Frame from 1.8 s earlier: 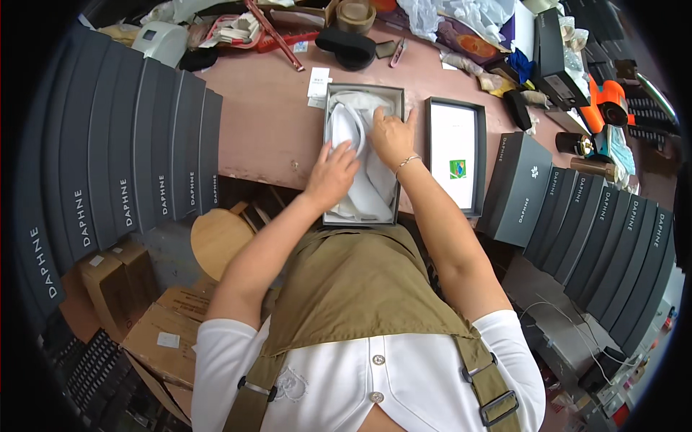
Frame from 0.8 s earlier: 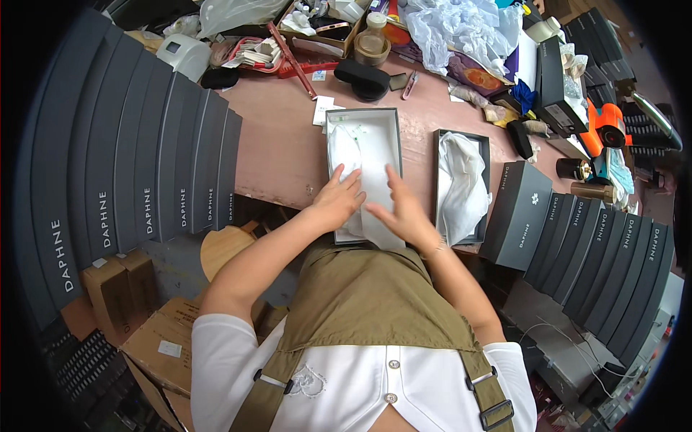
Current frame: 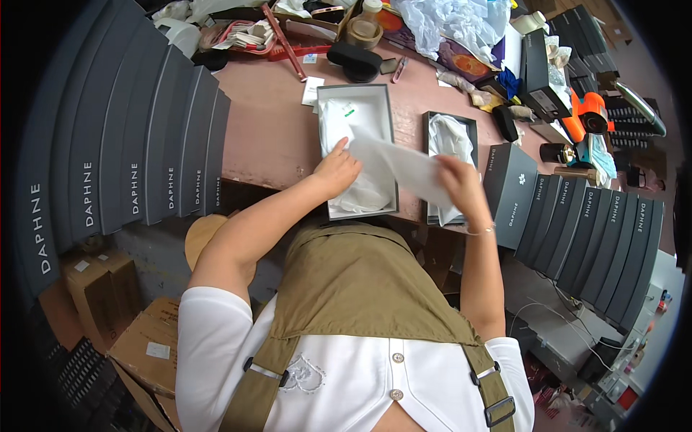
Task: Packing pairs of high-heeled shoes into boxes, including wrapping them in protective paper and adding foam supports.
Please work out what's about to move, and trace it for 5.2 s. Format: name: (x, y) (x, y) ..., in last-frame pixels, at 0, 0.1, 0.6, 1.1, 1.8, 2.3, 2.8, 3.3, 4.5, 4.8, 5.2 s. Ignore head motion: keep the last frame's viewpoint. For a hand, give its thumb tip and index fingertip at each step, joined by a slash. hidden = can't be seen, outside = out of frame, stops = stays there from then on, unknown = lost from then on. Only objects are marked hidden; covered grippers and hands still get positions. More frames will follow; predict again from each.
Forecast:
white fabric shoe bag: (351, 173) (350, 169) (373, 100) (336, 131) (266, 229) (293, 225) (295, 190) (293, 178) (359, 250) (394, 224) (360, 206)
white foam sheet: (400, 165) (441, 140) (486, 140) (406, 195) (406, 195) (406, 195) (406, 195) (379, 133) (413, 138) stops
white paper tags: (311, 92) (311, 92) hidden hidden (302, 97) (290, 87) hidden hidden hidden hidden hidden
left hand: (349, 169)/(350, 168) (344, 173)/(345, 171) (341, 117)/(353, 104) (329, 169)/(322, 150) (279, 257)/(275, 244) (303, 254)/(297, 245) (301, 226)/(297, 211) (301, 217)/(299, 193) (307, 281)/(333, 245) (387, 225)/(399, 201) (367, 210)/(359, 181)
right hand: (442, 172)/(436, 162) (476, 169)/(472, 158) (477, 159)/(478, 144) (354, 163)/(363, 116) (308, 110)/(306, 92) (300, 105)/(300, 101) (387, 139)/(392, 115) (390, 152)/(384, 136) (383, 267)/(385, 271) (429, 249)/(424, 236) (433, 260)/(430, 251)

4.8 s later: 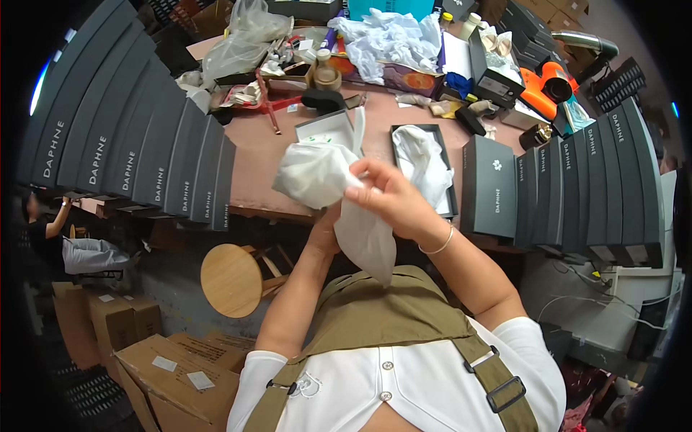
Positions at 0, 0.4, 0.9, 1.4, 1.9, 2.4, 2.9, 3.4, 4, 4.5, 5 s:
white fabric shoe bag: (341, 194) (315, 186) (299, 151) (368, 187) (261, 134) (331, 152) (321, 153) stops
glittery gold high-heeled shoe: hidden hidden hidden (397, 175) (440, 118) (392, 119) (343, 133) (358, 169) (338, 177) (333, 175) (360, 190)
white tissue paper: hidden hidden hidden hidden (397, 103) (363, 91) (320, 99) (351, 126) (366, 90) (338, 91) (347, 91)
left hand: (341, 202)/(358, 191) (325, 193)/(325, 181) (319, 193)/(313, 174) (361, 211)/(359, 185) (239, 158)/(241, 143) (336, 200)/(345, 188) (310, 124)/(346, 130) (336, 138)/(370, 153) (356, 158)/(360, 170) (352, 153)/(360, 164) (365, 183)/(370, 190)
right hand: (351, 188)/(350, 184) (376, 215)/(374, 211) (331, 198)/(340, 177) (397, 177)/(397, 147) (474, 121)/(470, 121) (424, 142)/(426, 149) (378, 158)/(376, 156) (365, 141)/(364, 135) (389, 75)/(393, 73) (343, 82)/(344, 79) (347, 79)/(347, 74)

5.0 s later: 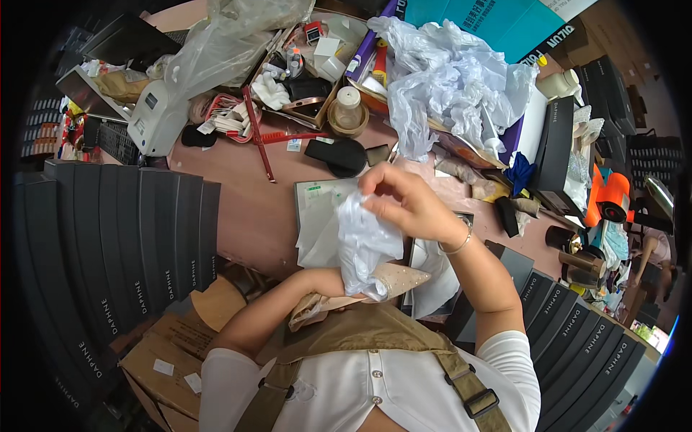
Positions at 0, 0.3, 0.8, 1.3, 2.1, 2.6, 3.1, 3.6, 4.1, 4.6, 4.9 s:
glittery gold high-heeled shoe: (357, 294) (332, 276) (340, 264) (340, 255) (344, 279) (344, 282) (366, 316) (322, 316) (329, 318) (319, 322) (322, 323)
white tissue paper: (365, 243) (428, 213) (408, 115) (410, 95) hidden hidden hidden hidden hidden hidden hidden
left hand: (364, 295)/(368, 289) (352, 264)/(352, 271) (349, 264)/(350, 271) (345, 260)/(355, 264) (328, 258)/(358, 254) (359, 213)/(369, 219) (333, 294)/(348, 268) (331, 315)/(346, 303) (329, 313)/(342, 302) (326, 319)/(335, 313) (318, 309)/(330, 292)
right hand: (371, 211)/(374, 199) (468, 175)/(477, 166) (411, 106)/(411, 101) (422, 84)/(416, 81) (324, 258)/(340, 240) (325, 284)/(355, 247) (353, 349)/(356, 320) (369, 319)/(383, 262) (366, 331)/(379, 279) (358, 341)/(374, 285) (363, 348)/(370, 306)

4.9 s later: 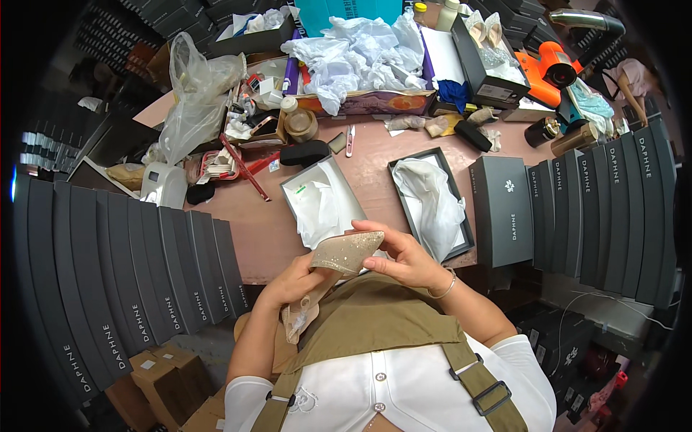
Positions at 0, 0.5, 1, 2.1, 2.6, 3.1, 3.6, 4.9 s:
glittery gold high-heeled shoe: (330, 272) (336, 259) (318, 236) (330, 250) (335, 214) (298, 220) (285, 240) (312, 249)
black oblong sponge brush: (472, 135) (472, 135) (472, 135) (472, 135) (468, 143) (385, 208) (371, 258) (459, 133)
left hand: (328, 270)/(336, 254) (331, 263)/(335, 240) (324, 216)/(349, 213) (304, 247)/(348, 246) (344, 236)/(355, 217) (297, 212)/(315, 203) (278, 239)/(303, 225) (337, 263)/(321, 263)
right hand: (367, 267)/(355, 224) (374, 240)/(363, 208) (374, 237)/(367, 232) (382, 275)/(375, 271) (476, 145)/(479, 135) (405, 226)/(388, 202) (391, 261)/(371, 246) (323, 178)/(328, 134)

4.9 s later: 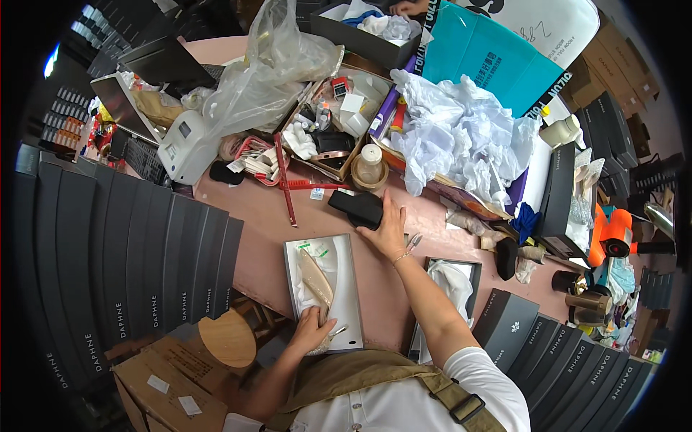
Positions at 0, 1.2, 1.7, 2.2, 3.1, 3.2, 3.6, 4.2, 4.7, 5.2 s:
white fabric shoe bag: (452, 287) (452, 287) (452, 287) (452, 287) (410, 281) (405, 277) (357, 298) (344, 351) (349, 227) (340, 236)
glittery gold high-heeled shoe: (316, 292) (320, 291) (322, 294) (330, 307) (318, 312) stops
glittery gold high-heeled shoe: hidden hidden hidden hidden hidden hidden (332, 230) (441, 370) (421, 329) (405, 327)
white tissue paper: hidden hidden hidden hidden hidden hidden hidden hidden (396, 291) (380, 286)
black foam pads: (358, 207) (392, 203) (394, 191) (405, 199) stops
left hand: (335, 321)/(318, 308) (338, 320)/(321, 306) (334, 321)/(324, 310) (323, 321)/(343, 312) (397, 343)/(408, 314) (391, 340)/(407, 316) (342, 319)/(369, 310) (287, 346)/(294, 329) (334, 274)/(340, 262) (341, 278)/(356, 248)
right hand: (361, 230)/(390, 191) (406, 202)/(411, 214) (396, 207)/(405, 204) (381, 342)/(380, 341) (432, 326)/(447, 298) (433, 342)/(457, 303) (369, 372)/(371, 364) (449, 377)/(448, 350) (428, 362)/(451, 340) (418, 358)/(436, 333)

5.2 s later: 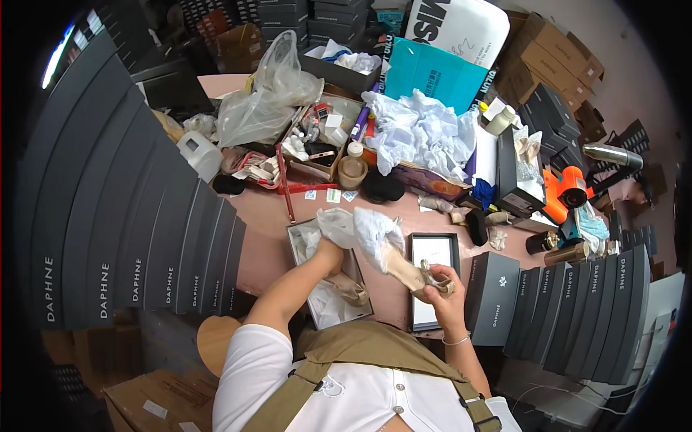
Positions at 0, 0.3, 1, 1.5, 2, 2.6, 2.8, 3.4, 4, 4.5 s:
white fabric shoe bag: (331, 229) (324, 239) (324, 239) (324, 239) (324, 239) (324, 239) (324, 239) (324, 239) (327, 260) (305, 251)
glittery gold high-heeled shoe: (403, 267) (382, 257) (362, 300) (366, 299) (346, 322) (333, 325) (323, 334) (292, 291) (288, 289) (340, 280)
white tissue paper: (376, 234) (364, 217) (364, 255) (389, 245) (365, 288) (372, 282) (381, 287) (330, 224) (336, 231) (333, 224)
left hand: (336, 266)/(346, 239) (341, 249)/(352, 241) (354, 274)/(368, 276) (359, 269)/(379, 281) (355, 312)/(364, 308) (341, 298)/(362, 309) (337, 321)/(344, 304) (284, 290)/(292, 281) (280, 291)/(305, 289) (313, 277)/(325, 261)
right hand: (422, 289)/(430, 270) (399, 297)/(407, 272) (387, 277)/(387, 280) (402, 267)/(411, 233) (388, 287)/(388, 283) (392, 302)/(390, 272) (416, 269)/(409, 249) (353, 228)/(337, 207) (328, 251)/(324, 236) (320, 271)/(317, 252)

